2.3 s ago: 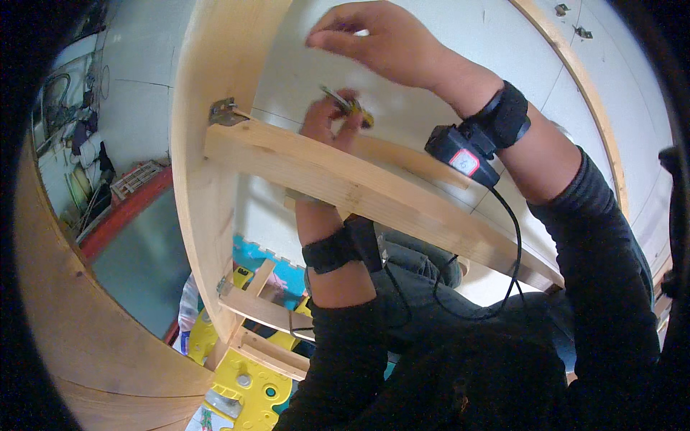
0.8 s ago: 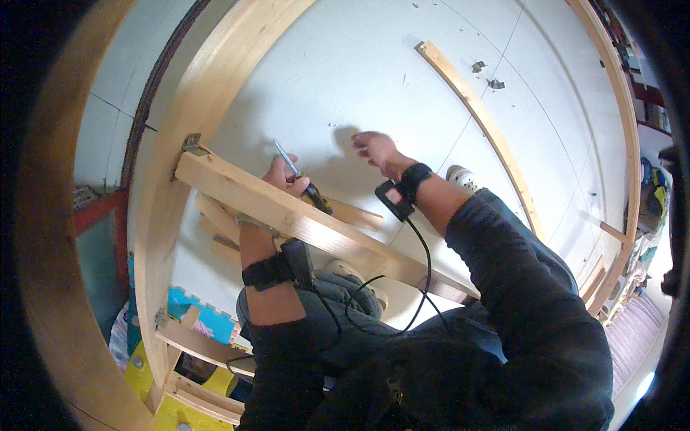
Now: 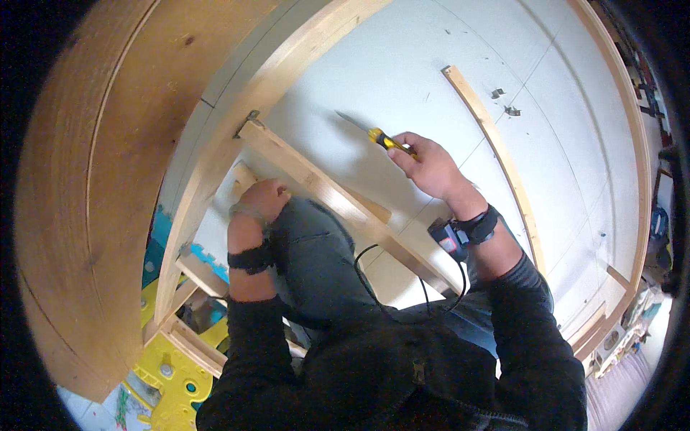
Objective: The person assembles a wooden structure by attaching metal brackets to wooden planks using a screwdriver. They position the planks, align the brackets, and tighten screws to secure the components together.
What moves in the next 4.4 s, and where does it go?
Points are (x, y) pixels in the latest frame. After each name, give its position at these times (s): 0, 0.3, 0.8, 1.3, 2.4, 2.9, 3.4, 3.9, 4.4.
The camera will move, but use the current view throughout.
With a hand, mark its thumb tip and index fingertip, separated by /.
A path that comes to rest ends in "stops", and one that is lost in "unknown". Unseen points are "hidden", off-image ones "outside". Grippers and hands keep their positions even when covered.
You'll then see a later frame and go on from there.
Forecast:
yellow and black screwdriver: (379, 138) (308, 142) (302, 140) (306, 139) (299, 141) (323, 147) (328, 156) (325, 158) (327, 148)
left hand: (286, 189)/(281, 186) (261, 157)/(268, 161) (282, 160)/(282, 161) (285, 157)/(286, 158) (298, 151)/(296, 133) (307, 139)/(306, 138) (310, 151)/(315, 140) stops
right hand: (392, 157)/(395, 151) (328, 160)/(326, 142) (316, 156)/(314, 141) (320, 157)/(318, 142) (318, 159)/(318, 144) (340, 138)/(325, 159) (322, 165)/(336, 152) (319, 171)/(331, 151) (335, 149)/(337, 154)

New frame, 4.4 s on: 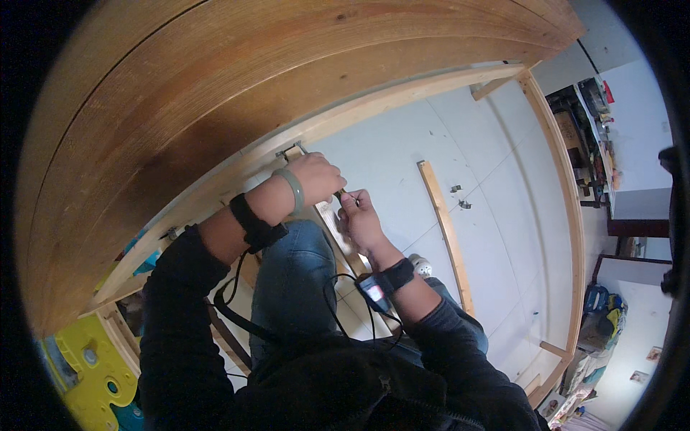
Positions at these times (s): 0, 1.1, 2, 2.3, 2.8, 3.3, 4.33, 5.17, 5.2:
yellow and black screwdriver: (339, 192) (345, 189) (348, 197) (340, 194) (344, 189) (343, 190) (343, 183) (355, 189) (359, 193)
left hand: (331, 190)/(333, 185) (335, 180)/(334, 180) (337, 186)/(334, 184) (330, 183)/(329, 181) (331, 179)/(332, 179) (333, 178)/(332, 176) (334, 174)/(334, 170) (340, 185)/(342, 174) (336, 184)/(337, 174)
right hand: (345, 194)/(343, 199) (358, 188)/(346, 199) (346, 194)/(348, 191) (346, 192)/(340, 198) (353, 185)/(344, 191) (355, 185)/(341, 194) (345, 186)/(346, 189) (359, 199)/(364, 195) (365, 204)/(369, 199)

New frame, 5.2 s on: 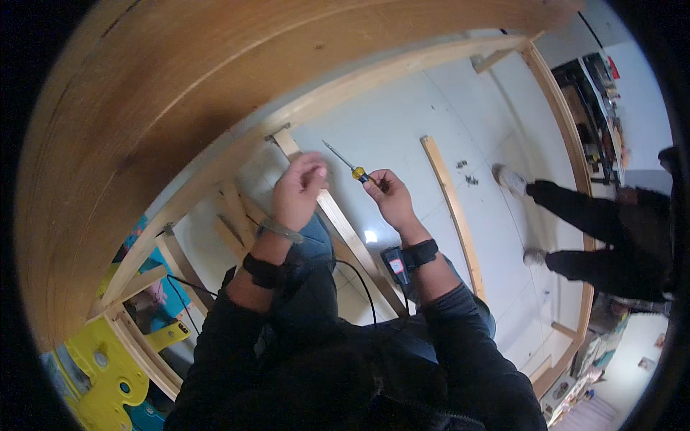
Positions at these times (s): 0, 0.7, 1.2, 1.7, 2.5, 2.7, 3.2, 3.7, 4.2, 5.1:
yellow and black screwdriver: (357, 172) (433, 199) (484, 211) (428, 188) (287, 181) (285, 183) (290, 179) (290, 178) (290, 179) (287, 184)
left hand: (328, 164)/(330, 154) (381, 156)/(372, 166) (397, 164)/(403, 153) (284, 158)/(284, 156) (278, 158)/(289, 159) (280, 158)/(287, 160) (285, 153)/(287, 159) (283, 154)/(286, 160) (280, 156)/(289, 157) (279, 158)/(280, 166)
right hand: (363, 183)/(368, 178) (449, 207)/(447, 203) (498, 218)/(499, 213) (434, 211)/(438, 193) (292, 200)/(288, 199) (288, 200)/(284, 200) (295, 194)/(290, 196) (295, 195)/(290, 194) (293, 200)/(293, 189) (298, 206)/(295, 200)

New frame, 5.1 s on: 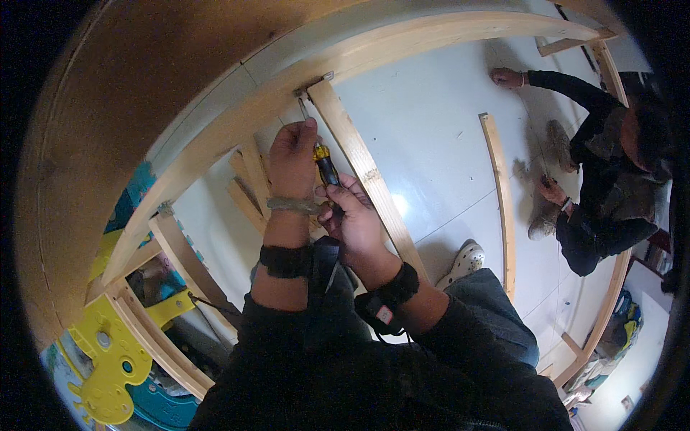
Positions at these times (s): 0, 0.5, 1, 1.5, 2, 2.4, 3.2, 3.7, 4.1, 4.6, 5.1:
yellow and black screwdriver: (322, 155) (328, 164) (306, 170) (359, 194) (370, 198) (359, 197) (279, 199) (305, 167) (270, 142) stops
wooden crossbeam: (376, 190) (376, 190) (376, 190) (399, 175) (403, 174) (405, 175) (381, 177) stops
left hand: (314, 119)/(314, 130) (326, 134)/(310, 136) (299, 124)/(314, 131) (366, 183)/(376, 174) (377, 183)/(391, 171) (382, 184)/(387, 166) (263, 161)/(290, 173) (286, 191)/(283, 146) (256, 199)/(238, 174) (247, 197)/(233, 175) (241, 188)/(230, 167)
right hand: (334, 187)/(331, 177) (330, 201)/(331, 191) (335, 232)/(341, 199) (412, 285)/(419, 272) (424, 284)/(431, 269) (427, 284)/(434, 271) (315, 242)/(328, 212) (285, 189)/(287, 181) (244, 166)/(251, 166) (239, 165)/(246, 172) (240, 155)/(246, 166)

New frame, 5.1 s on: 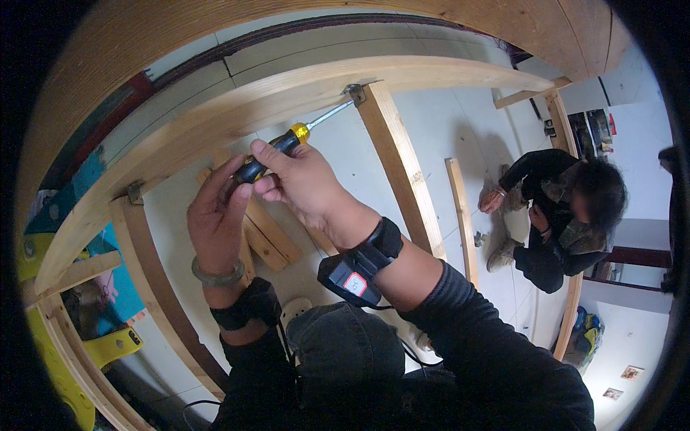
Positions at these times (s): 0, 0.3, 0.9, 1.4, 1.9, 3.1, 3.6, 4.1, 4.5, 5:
yellow and black screwdriver: (295, 136) (297, 136) (296, 134) (293, 129) (294, 126) (288, 133) (285, 129) (284, 125) (284, 140) (254, 198)
left hand: (247, 186)/(238, 157) (249, 186)/(238, 157) (245, 182)/(239, 154) (233, 154)/(239, 146) (232, 154)/(230, 145) (245, 159)/(238, 149) (253, 160)/(236, 138) (246, 155)/(231, 140) (233, 158)/(236, 185) (222, 195)/(228, 205)
right hand: (259, 143)/(258, 161) (259, 144)/(257, 164) (261, 139)/(257, 158) (274, 128)/(268, 138) (282, 120)/(278, 130) (305, 106)/(294, 121) (301, 106)/(296, 125) (307, 99)/(298, 120) (347, 103)/(333, 101) (341, 150)/(334, 153)

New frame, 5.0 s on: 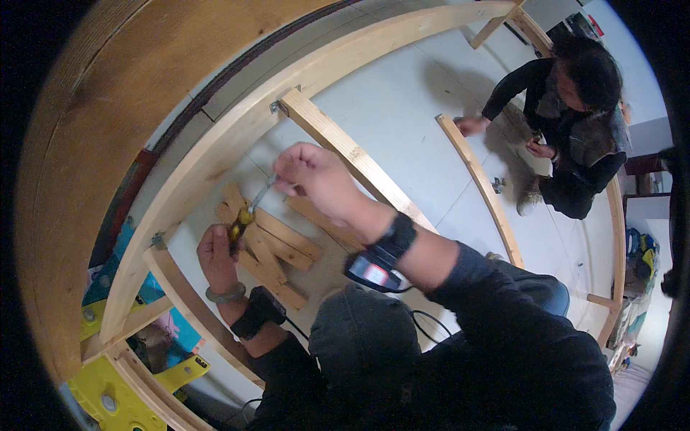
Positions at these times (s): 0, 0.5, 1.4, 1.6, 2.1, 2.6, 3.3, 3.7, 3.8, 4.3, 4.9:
yellow and black screwdriver: (246, 217) (282, 204) (259, 184) (287, 171) (301, 165) (303, 163) (307, 159) (309, 156) (309, 156) (306, 162) (306, 154)
left hand: (220, 223)/(229, 228) (252, 211)/(260, 214) (258, 215)/(239, 207) (293, 216)/(273, 188) (317, 222)/(294, 184) (312, 216)/(297, 188) (288, 130)/(296, 127) (305, 153)/(303, 154) (315, 161)/(305, 154) (316, 167)/(312, 145) (308, 164)/(320, 142)
right hand: (281, 159)/(280, 163) (445, 173)/(444, 180) (256, 188)/(254, 176) (281, 161)/(274, 163) (294, 161)/(288, 160) (296, 158)/(290, 155) (335, 172)/(313, 189) (335, 181)/(320, 193) (333, 181)/(325, 190) (336, 182)/(321, 191) (331, 182)/(335, 172)

